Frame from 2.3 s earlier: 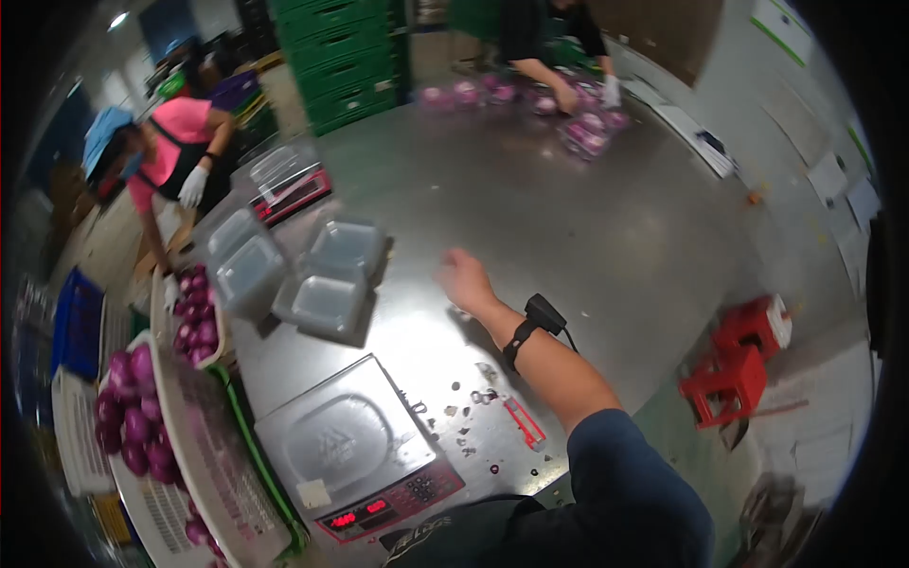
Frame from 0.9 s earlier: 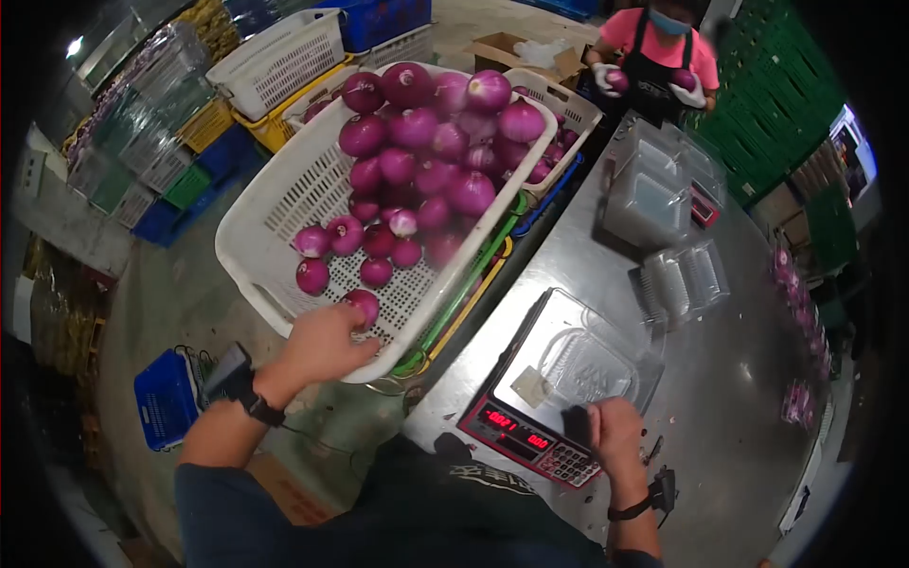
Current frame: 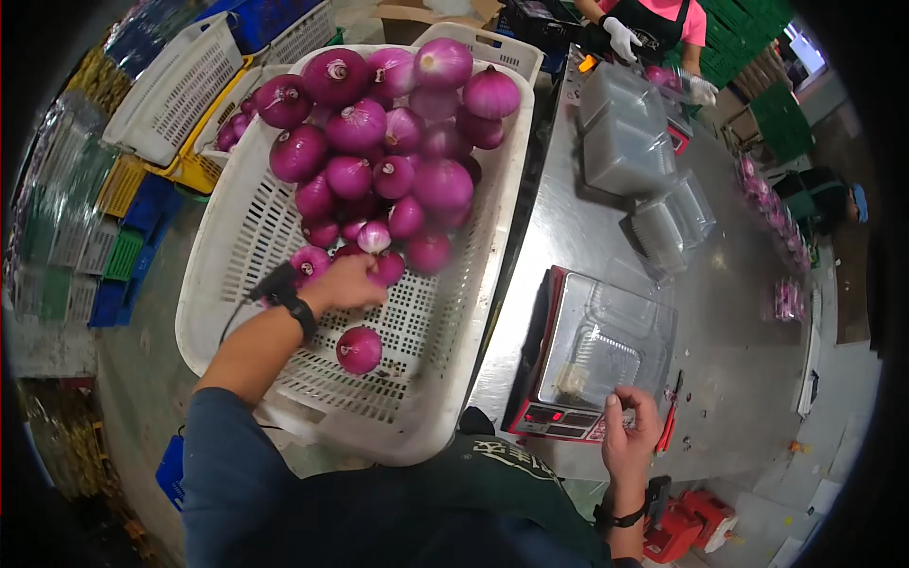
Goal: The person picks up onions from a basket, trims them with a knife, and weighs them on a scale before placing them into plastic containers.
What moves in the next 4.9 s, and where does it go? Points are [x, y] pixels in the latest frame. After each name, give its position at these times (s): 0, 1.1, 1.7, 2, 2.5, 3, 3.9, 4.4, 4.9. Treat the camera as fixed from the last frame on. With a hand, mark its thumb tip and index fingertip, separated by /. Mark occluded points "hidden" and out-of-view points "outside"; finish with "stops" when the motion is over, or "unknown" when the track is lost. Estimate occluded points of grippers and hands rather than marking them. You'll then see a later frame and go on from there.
small red onion: [355, 267] [645, 399] [666, 400] [672, 379] [638, 373] [627, 385] [627, 385] [627, 385] [632, 395]
light purple onion: [386, 267] [374, 238] [413, 308] [563, 417] [613, 388] [594, 384] [594, 384] [606, 388] [593, 385]
purple onion with white end: hidden hidden hidden hidden hidden hidden [425, 269] [700, 406] [638, 365]
left hand: [378, 293]/[377, 275] [393, 277]/[399, 256] [390, 326]/[442, 282] [580, 475]/[584, 386] [619, 408]/[619, 379] [388, 254]/[367, 225] [452, 277]/[441, 231] [648, 413]/[645, 380] [613, 400]/[615, 373]
right hand: [612, 399]/[619, 394] [647, 413]/[664, 373] [701, 398]/[669, 377] [692, 387]/[678, 358] [634, 397]/[660, 366] [666, 388]/[677, 374] [668, 408]/[680, 392] [690, 423]/[711, 391] [635, 397]/[664, 357]

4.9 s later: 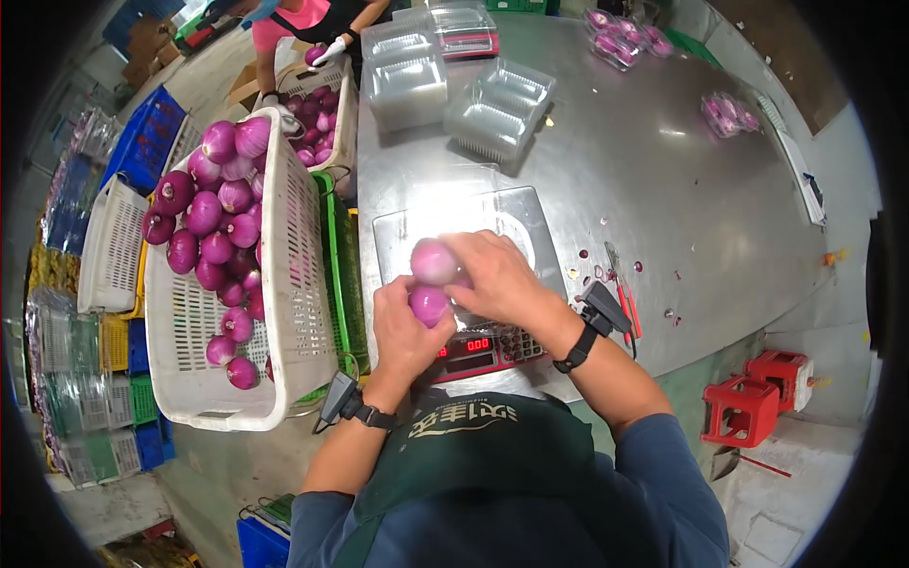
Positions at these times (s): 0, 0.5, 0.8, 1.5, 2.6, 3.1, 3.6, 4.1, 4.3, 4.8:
clear plastic clamshell container: [447, 234] [447, 234] [447, 234] [458, 304] [599, 258] [723, 141] [734, 116] hidden hidden hidden
small red onion: [477, 294] [478, 302] [478, 309] [482, 309] [583, 276] hidden hidden hidden hidden hidden
light purple onion: [429, 304] [426, 298] [425, 304] hidden [543, 272] hidden hidden hidden hidden hidden
purple onion with white end: [435, 260] [452, 270] [452, 270] hidden [564, 241] hidden hidden hidden hidden hidden
left hand: [444, 308]/[419, 281] [443, 287]/[412, 260] [438, 299]/[407, 268] [396, 342]/[395, 335] [521, 295]/[509, 274] [400, 295]/[387, 285] [261, 375]/[258, 373] [258, 378]/[253, 384] [208, 360]/[203, 359] [229, 343]/[209, 342]
right hand: [450, 293]/[450, 236] [470, 322]/[481, 265] [494, 285]/[509, 260] [516, 340]/[505, 276] [598, 265]/[592, 251] [690, 161]/[693, 165] [551, 149]/[553, 139] [481, 133]/[490, 134] [482, 142]/[496, 142] [489, 148]/[502, 149]

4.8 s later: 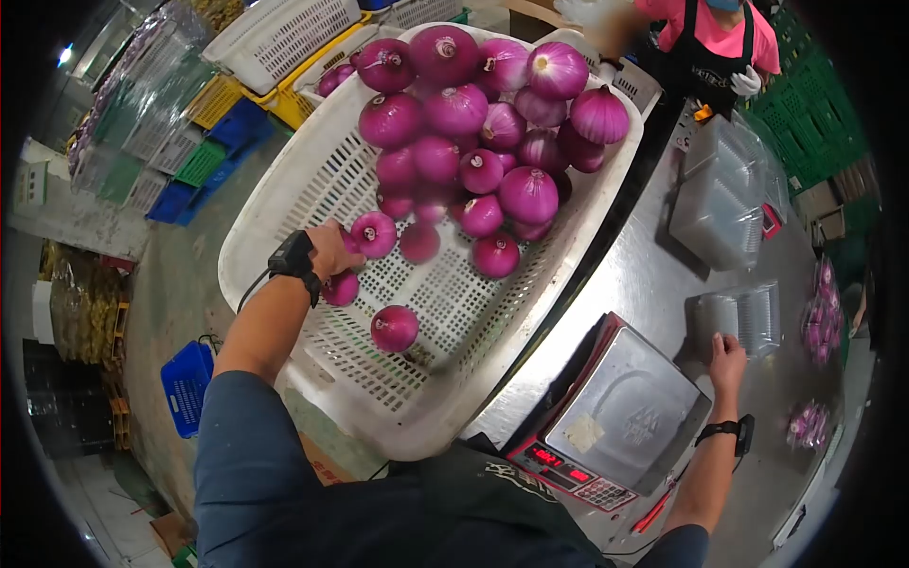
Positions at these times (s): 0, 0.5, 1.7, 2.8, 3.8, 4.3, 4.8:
clear plastic clamshell container: [739, 319] [744, 326] [633, 412] stops
large purple onion: [345, 244] [379, 232] [589, 506] outside [623, 556] [657, 517] [669, 517]
red utility knife: [655, 510] [655, 510] [663, 515] outside [681, 484] stops
left hand: [359, 260]/[333, 232] [382, 284]/[387, 206] [577, 539]/[626, 492] outside outside/[655, 540] [410, 244]/[405, 231] [433, 266]/[429, 222]
right hand: [717, 337]/[722, 349] [721, 363]/[728, 378] [657, 518]/[658, 515] outside outside/[657, 551] [628, 563]/[680, 501] [658, 548]/[683, 505]

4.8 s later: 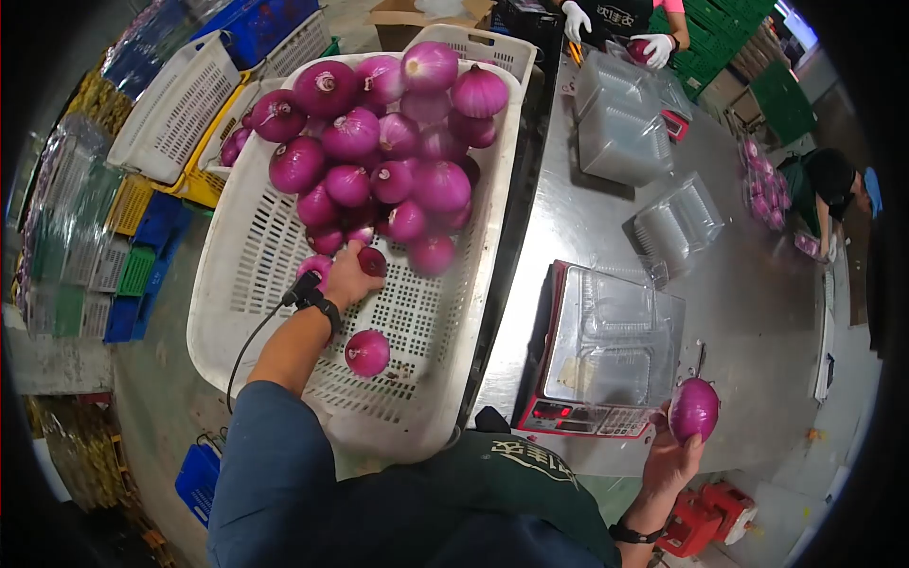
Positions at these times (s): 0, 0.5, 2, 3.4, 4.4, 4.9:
clear plastic clamshell container: [616, 338] [616, 338] [616, 338] [712, 358] hidden hidden
clear plastic clamshell container: [677, 224] [677, 224] [677, 224] [677, 224] [683, 218] [722, 213]
large purple onion: [693, 410] [674, 378] [641, 379] [735, 368] hidden hidden
dark red onion: [369, 263] [407, 262] [613, 398] [728, 355] hidden hidden
left hand: [380, 283]/[362, 245] [425, 311]/[419, 230] [569, 416]/[560, 396] [674, 389]/[666, 369] [304, 297]/[295, 288] [353, 140]/[324, 114]
right hand: [697, 438]/[700, 394] [658, 406]/[705, 356] [682, 328]/[684, 310] [746, 373]/[730, 369] [667, 238]/[665, 246] [722, 252]/[713, 255]

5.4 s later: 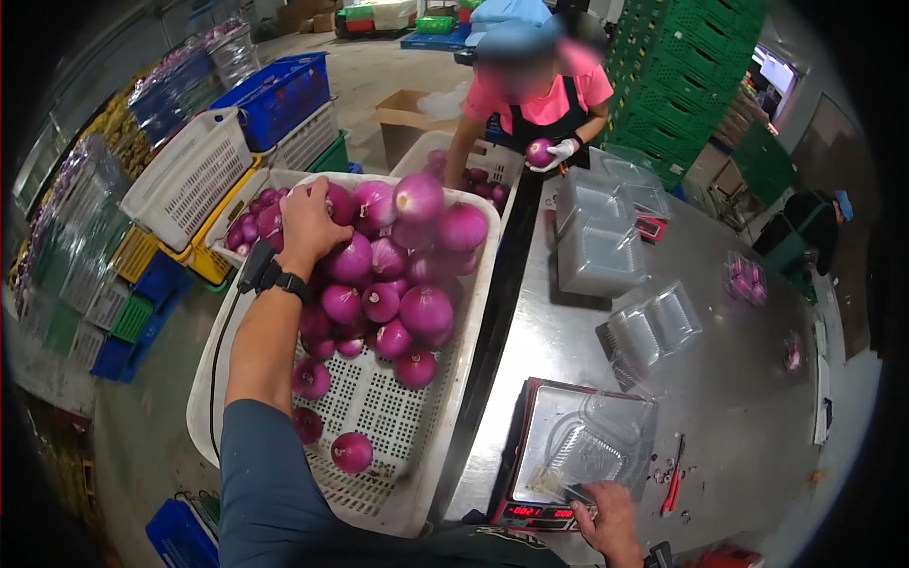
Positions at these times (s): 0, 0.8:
clear plastic clamshell container: [596, 452] [653, 500]
large dark red onion: [331, 203] [543, 491]
left hand: [347, 228]/[324, 178] [514, 480]/[542, 461]
right hand: [576, 505]/[587, 491] [534, 538]/[592, 473]

